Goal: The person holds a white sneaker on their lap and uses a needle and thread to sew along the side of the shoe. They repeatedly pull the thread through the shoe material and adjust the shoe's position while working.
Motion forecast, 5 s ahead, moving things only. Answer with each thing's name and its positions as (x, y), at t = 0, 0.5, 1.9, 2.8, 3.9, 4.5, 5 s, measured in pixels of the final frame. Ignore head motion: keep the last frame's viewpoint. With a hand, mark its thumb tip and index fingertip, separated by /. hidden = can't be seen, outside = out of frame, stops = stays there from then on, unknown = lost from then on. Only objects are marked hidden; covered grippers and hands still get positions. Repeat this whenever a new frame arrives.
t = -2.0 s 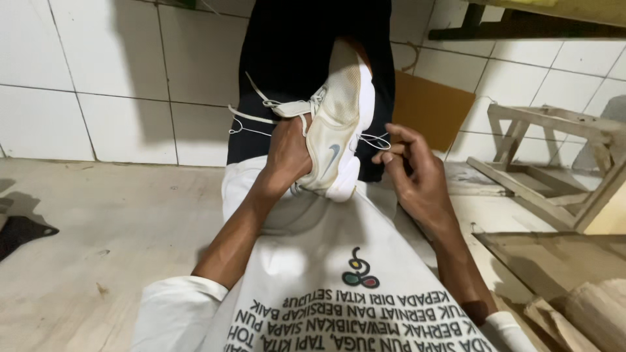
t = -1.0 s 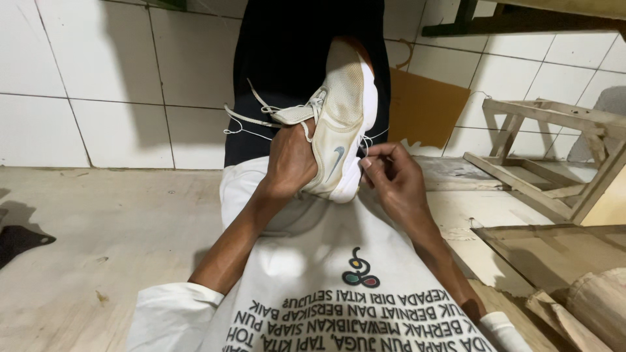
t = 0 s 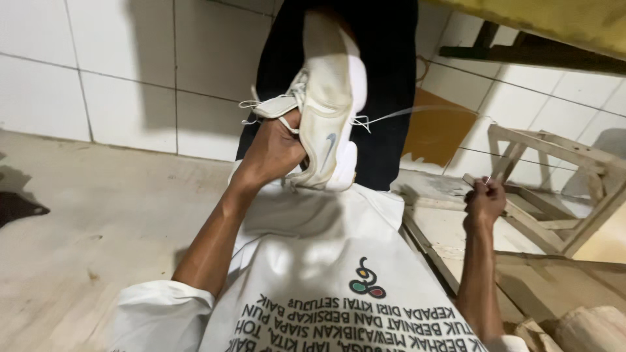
white sneaker: (330, 103) (358, 139) (341, 151) (368, 144) stops
stitching awl needle: hidden hidden hidden hidden (414, 138) (433, 178) (404, 175)
white sewing thread: (401, 113) (385, 165) (276, 156) (249, 149) (279, 125) stops
left hand: (331, 147)/(326, 143) (348, 170)/(341, 169) (248, 164)/(258, 163) (215, 169)/(227, 153) (384, 172)/(384, 147) (374, 173)/(375, 142) (376, 174)/(380, 147)
right hand: (480, 182)/(485, 183) (410, 170)/(392, 168) (353, 146)/(352, 148) (390, 140)/(394, 139) (393, 134)/(397, 134) (430, 174)/(431, 151) (400, 187)/(394, 163)

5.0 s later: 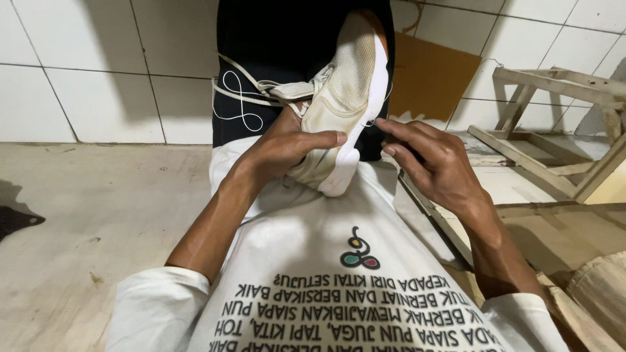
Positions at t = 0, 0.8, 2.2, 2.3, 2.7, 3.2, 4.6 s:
white sneaker: (346, 105) (348, 105) (351, 112) (350, 112) (341, 113) (360, 108) (355, 106)
stitching awl needle: (391, 138) (385, 137) (377, 134) (375, 132) (369, 126) (385, 125) (389, 116)
white sewing thread: (239, 102) (239, 102) (239, 102) (239, 102) (239, 102) (239, 102) (215, 100)
left hand: (356, 141)/(358, 109) (360, 144)/(362, 113) (353, 149)/(353, 126) (353, 150)/(352, 127) (352, 148)/(357, 121) (348, 155)/(353, 125) (298, 111)/(280, 78)
right hand: (388, 152)/(379, 127) (392, 146)/(374, 127) (382, 151)/(382, 146) (380, 149)/(379, 143) (369, 141)/(369, 137) (379, 135)/(386, 129) (387, 126)/(389, 119)

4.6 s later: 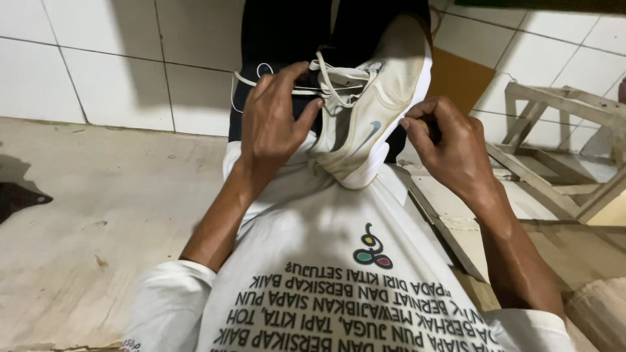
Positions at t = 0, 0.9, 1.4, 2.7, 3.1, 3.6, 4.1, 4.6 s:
white sneaker: (379, 106) (387, 103) (397, 103) (400, 103) (397, 100) (391, 102) (392, 102) (389, 107)
stitching awl needle: (413, 118) (422, 122) (429, 120) (432, 122) (431, 119) (422, 119) (414, 120) (444, 157)
white sewing thread: (245, 88) (312, 132) (275, 101) (276, 101) (275, 97) (271, 99) (270, 99) (401, 169)
left hand: (323, 106)/(310, 72) (306, 108)/(318, 110) (398, 111)/(397, 115) (383, 128)/(395, 122) (364, 122)/(361, 125) (356, 120)/(355, 125) (359, 119)/(365, 121) (375, 115)/(370, 118)
right hand: (410, 128)/(413, 121) (411, 131)/(420, 121) (416, 130)/(423, 120) (416, 128)/(431, 120) (411, 126)/(432, 120) (407, 128)/(418, 131) (399, 129)/(411, 137) (413, 161)/(430, 175)

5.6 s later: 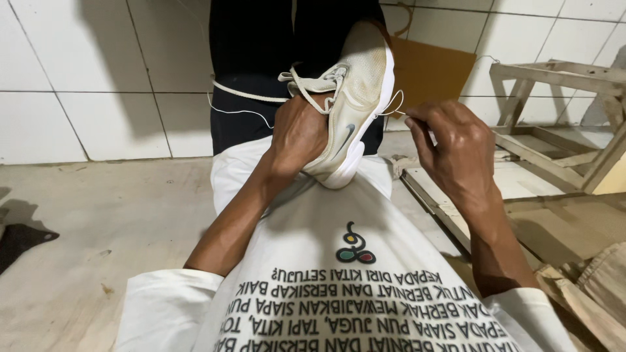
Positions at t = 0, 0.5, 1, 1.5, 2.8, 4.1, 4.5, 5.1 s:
white sneaker: (356, 105) (350, 103) (349, 103) (348, 101) (348, 103) (334, 103) (333, 106) (318, 108)
stitching awl needle: (405, 115) (397, 137) hidden hidden hidden hidden hidden hidden
white sewing thread: (393, 105) (374, 123) (373, 118) (373, 119) (373, 119) (433, 105) (368, 112) (351, 91)
left hand: (349, 114)/(340, 124) (341, 111)/(330, 123) (339, 110)/(327, 125) (339, 111)/(327, 123) (338, 110)/(326, 127) (328, 122)/(308, 123) (323, 122)/(307, 124) (312, 118)/(305, 123)
right hand: (410, 125)/(412, 122) (380, 139)/(376, 131) (378, 131)/(374, 125) (380, 135)/(377, 129) (381, 133)/(379, 126) outside/(623, 91) (395, 109)/(386, 101) (348, 91)/(361, 88)

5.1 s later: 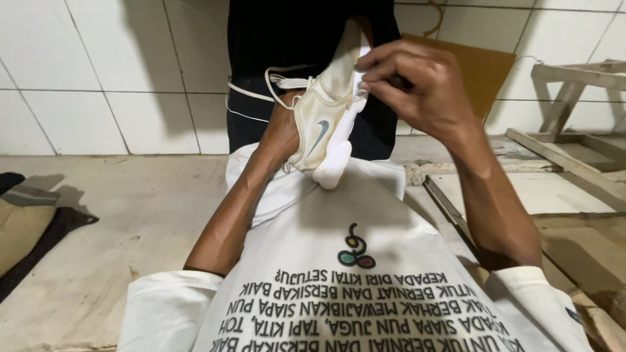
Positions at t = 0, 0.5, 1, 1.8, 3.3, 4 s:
white sneaker: (331, 108) (318, 107) (312, 110) (350, 109) (364, 109) (376, 117)
stitching awl needle: hidden hidden (342, 78) hidden (401, 133) (402, 136)
white sewing thread: (360, 90) (326, 86) (263, 122) (378, 83) (257, 101) (257, 101)
left hand: (327, 117)/(319, 122) (256, 130)/(272, 123) (234, 138)/(247, 135) (363, 129)/(364, 103) (371, 132)/(373, 117) (375, 147)/(376, 129)
right hand: (358, 90)/(372, 88) (328, 85)/(346, 87) (326, 84)/(342, 85) (376, 88)/(387, 89) (399, 143)/(393, 126) (407, 146)/(408, 148)

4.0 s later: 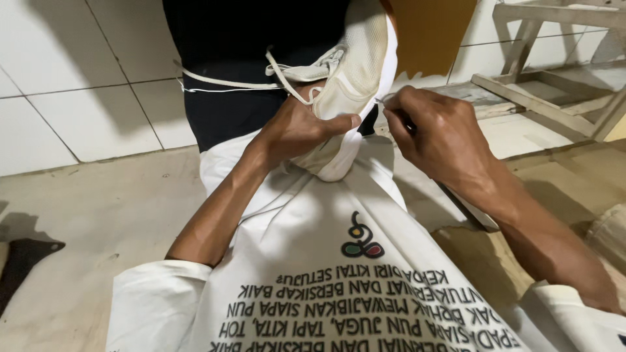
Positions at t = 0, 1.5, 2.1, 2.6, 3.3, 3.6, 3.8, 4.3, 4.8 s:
white sneaker: (353, 88) (317, 81) (320, 90) (324, 91) (327, 84) (328, 68) (328, 68) (321, 78) (330, 93)
stitching awl needle: (384, 106) (363, 64) (368, 69) (366, 78) (366, 77) hidden hidden hidden hidden
white sewing thread: (215, 91) (206, 83) (253, 127) (201, 109) (204, 104) (201, 100) (203, 101) (206, 104) (213, 110)
left hand: (357, 123)/(354, 101) (284, 108)/(292, 103) (248, 141)/(246, 136) (275, 116)/(283, 121) (330, 90)/(333, 90) (344, 87)/(347, 80) (343, 90)/(346, 82) (337, 93)/(337, 86) (343, 105)/(345, 100)
right hand: (391, 115)/(393, 118) (356, 85)/(359, 75) (359, 83)/(366, 87) (358, 91)/(364, 94) (356, 88)/(363, 92) (357, 79)/(364, 86) (355, 80)/(364, 87) (354, 88)/(361, 91) (359, 87)/(370, 89)

